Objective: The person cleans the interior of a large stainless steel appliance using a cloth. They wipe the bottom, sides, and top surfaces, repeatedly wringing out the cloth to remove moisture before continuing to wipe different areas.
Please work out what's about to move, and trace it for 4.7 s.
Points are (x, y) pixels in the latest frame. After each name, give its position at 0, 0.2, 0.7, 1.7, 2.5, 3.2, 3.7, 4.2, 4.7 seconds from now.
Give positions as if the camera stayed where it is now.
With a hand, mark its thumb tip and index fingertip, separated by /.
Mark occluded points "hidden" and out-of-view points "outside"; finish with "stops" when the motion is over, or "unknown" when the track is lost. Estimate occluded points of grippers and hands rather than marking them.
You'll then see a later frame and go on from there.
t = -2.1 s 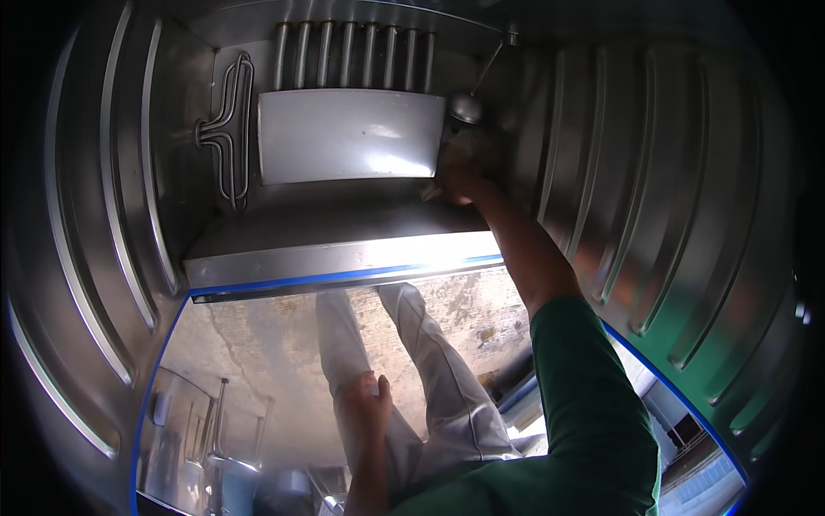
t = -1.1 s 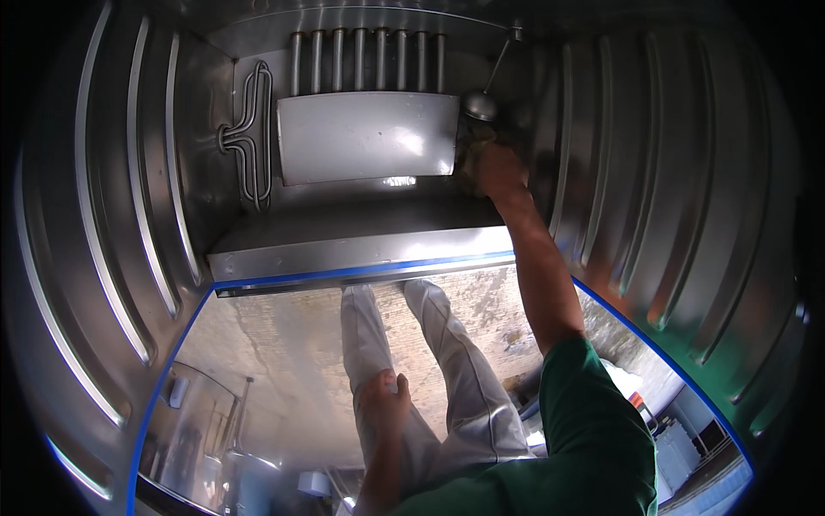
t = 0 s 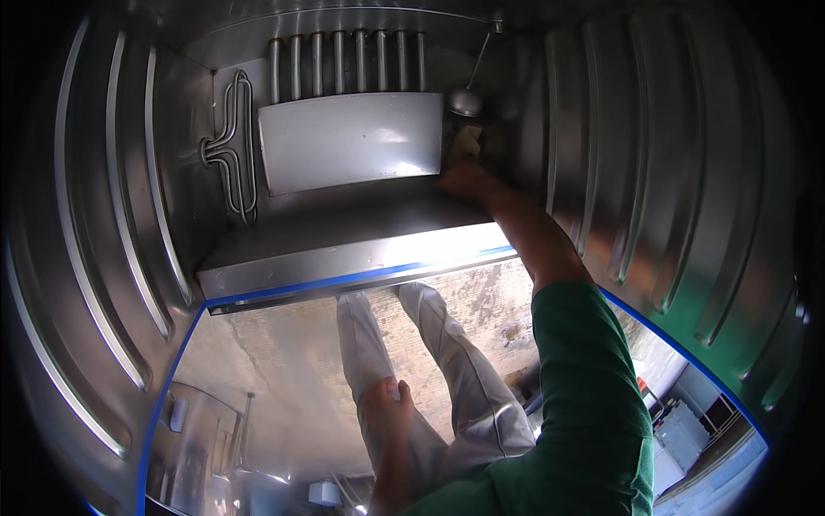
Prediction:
small round metal fitting: hidden hidden hidden (339, 230) (365, 326) (372, 461) (350, 384) (337, 324) hidden
left hand: (401, 384)/(393, 384) (401, 384)/(393, 383) (400, 381)/(391, 378) (404, 377)/(395, 375) (406, 393)/(397, 389) (392, 410)/(392, 405) (394, 410)/(395, 406) stops
right hand: (437, 188)/(441, 185) (439, 187)/(435, 186) (424, 184)/(438, 181) (340, 231)/(342, 223) (373, 326)/(363, 318) (371, 459)/(369, 458) (348, 410)/(345, 411) (339, 320)/(338, 323) (295, 298)/(297, 299)

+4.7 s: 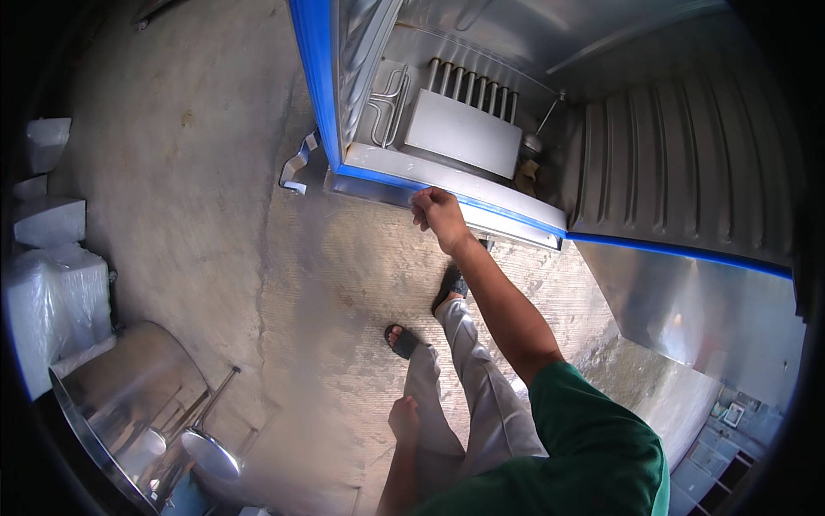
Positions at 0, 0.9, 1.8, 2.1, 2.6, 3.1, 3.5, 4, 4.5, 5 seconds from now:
beige cleaning cloth: (527, 172) (527, 172) (527, 172) (527, 176) (598, 176) (692, 273) (672, 393) (690, 440) (686, 462) (694, 466)
left hand: (410, 401)/(414, 402) (407, 393)/(410, 400) (430, 366)/(422, 375) (434, 359)/(426, 366) (408, 375)/(406, 372) (427, 384)/(426, 376) (614, 390)/(633, 344) (678, 410)/(690, 404) (693, 444)/(695, 442) (700, 449)/(703, 447)
right hand: (414, 197)/(412, 201) (487, 312)/(482, 308) (499, 196)/(498, 200) (518, 187)/(523, 184) (605, 166)/(604, 169) (703, 252)/(694, 254) (680, 365)/(682, 364) (684, 446)/(684, 443) (673, 457)/(677, 452) (687, 457)/(699, 442)

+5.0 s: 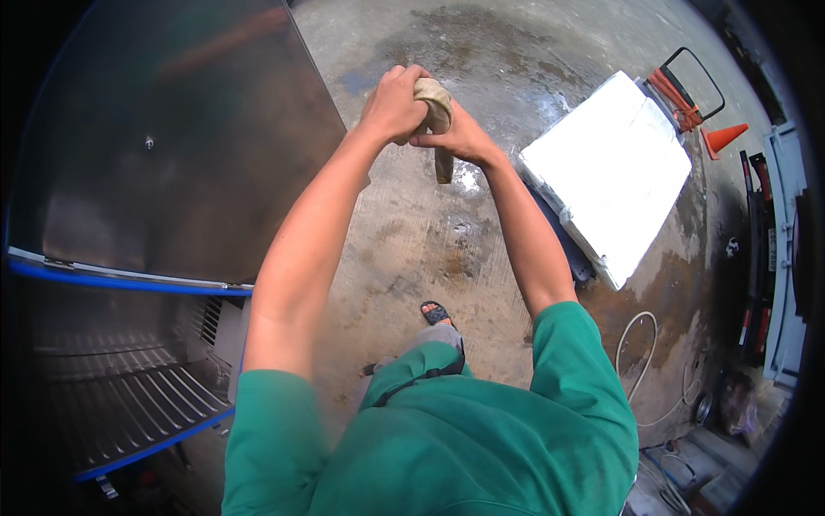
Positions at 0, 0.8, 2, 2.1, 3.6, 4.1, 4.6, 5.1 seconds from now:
beige cleaning cloth: (436, 114) (363, 187) (325, 280) (328, 281) hidden (330, 285) (329, 291) (327, 297)
left hand: (415, 100)/(425, 80) (361, 211)/(364, 206) (313, 278)/(320, 270) (316, 277)/(324, 268) (323, 285)/(323, 276) (327, 291)/(324, 282) (326, 294)/(325, 288) (322, 299)/(324, 293)
right hand: (411, 146)/(424, 89) (372, 181)/(363, 163) (319, 280)/(317, 275) (319, 278)/(318, 275) (325, 295)/(327, 290) (332, 294)/(332, 287) (329, 293)/(331, 288) (328, 309)/(330, 307)

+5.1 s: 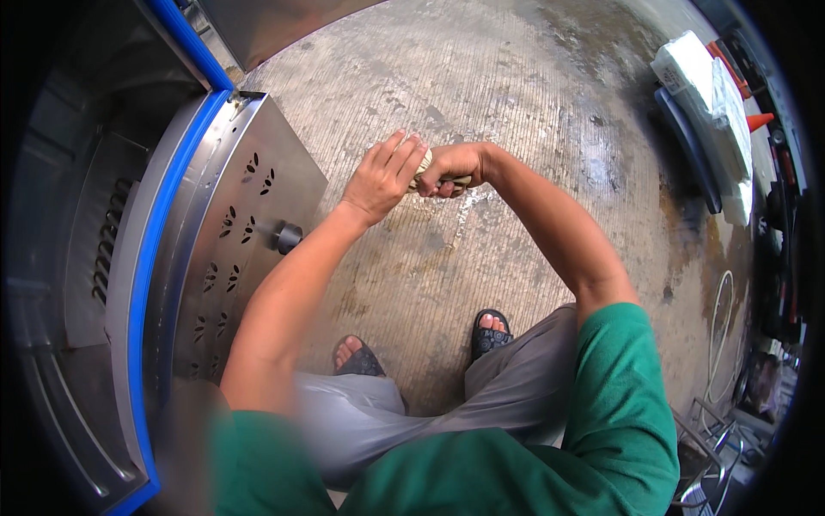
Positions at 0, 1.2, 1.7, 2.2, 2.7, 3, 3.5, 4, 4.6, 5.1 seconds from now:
beige cleaning cloth: (420, 165) (399, 165) (397, 159) (270, 38) (98, 147) (120, 148) (126, 154) (99, 133) (207, 177) hidden
left hand: (403, 169)/(421, 144) (387, 180)/(388, 175) (396, 180)/(393, 167) (241, 91)/(237, 18) (86, 149)/(107, 127) (104, 139)/(117, 119) (117, 117)/(124, 79) (78, 140)/(78, 124) (200, 164)/(199, 162) (238, 161)/(238, 157)
right hand: (421, 195)/(425, 193) (408, 171)/(408, 163) (403, 153)/(402, 144) (232, 43)/outside (96, 136)/(101, 114) (130, 128)/(131, 114) (129, 116)/(134, 94) (105, 95)/(96, 84) (140, 138)/(159, 119) (152, 154)/(169, 145)

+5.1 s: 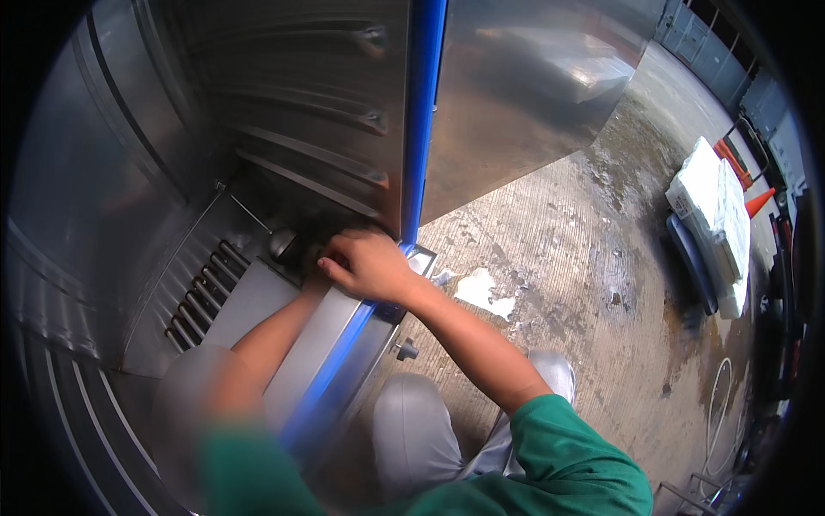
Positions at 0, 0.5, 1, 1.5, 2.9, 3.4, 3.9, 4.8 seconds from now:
beige cleaning cloth: hidden hidden hidden hidden (301, 266) hidden hidden (538, 229)
left hand: (360, 273)/(356, 267) (324, 250)/(326, 251) (329, 266)/(325, 258) (324, 253)/(325, 253) (313, 249)/(309, 241) (351, 263)/(348, 256) (346, 264)/(345, 262) (551, 205)/(547, 207)
right hand: (327, 265)/(338, 260) (328, 265)/(334, 257) (328, 264)/(334, 258) (330, 263)/(337, 258) (334, 260)/(338, 254) (334, 262)/(342, 257) (336, 260)/(343, 256) (563, 202)/(520, 211)

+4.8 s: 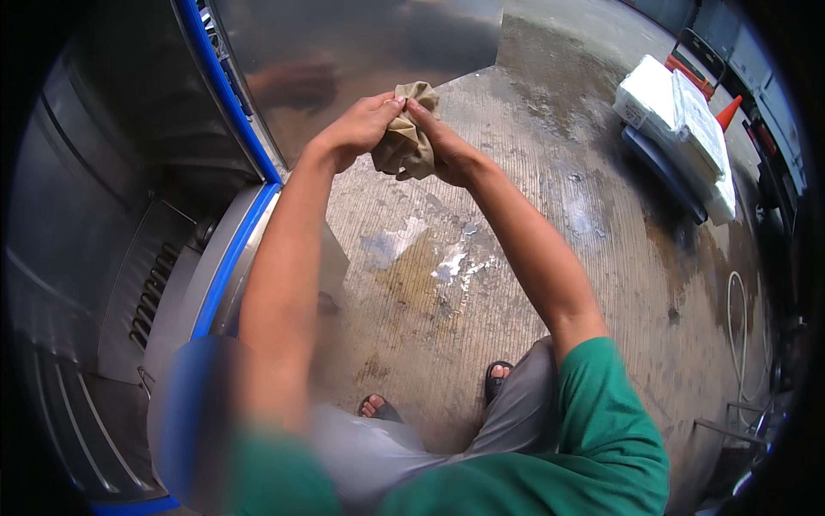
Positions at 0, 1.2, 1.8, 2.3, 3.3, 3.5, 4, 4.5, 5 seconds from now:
beige cleaning cloth: (406, 135) (401, 173) (425, 202) (396, 193) (401, 151) (390, 148) (389, 178) (422, 182) (434, 257)
left hand: (399, 102)/(409, 111) (352, 86)/(374, 99) (409, 228)/(392, 164) (402, 147)/(377, 114) (411, 153)/(376, 133) (409, 143)/(387, 137) (373, 145)/(392, 157) (411, 219)/(399, 153) (420, 241)/(433, 224)
right hand: (420, 98)/(389, 128) (412, 182)/(386, 186) (412, 192)/(396, 178) (409, 114)/(379, 121) (412, 126)/(384, 133) (395, 133)/(378, 143) (375, 155)/(366, 173) (404, 202)/(411, 209) (416, 279)/(434, 268)

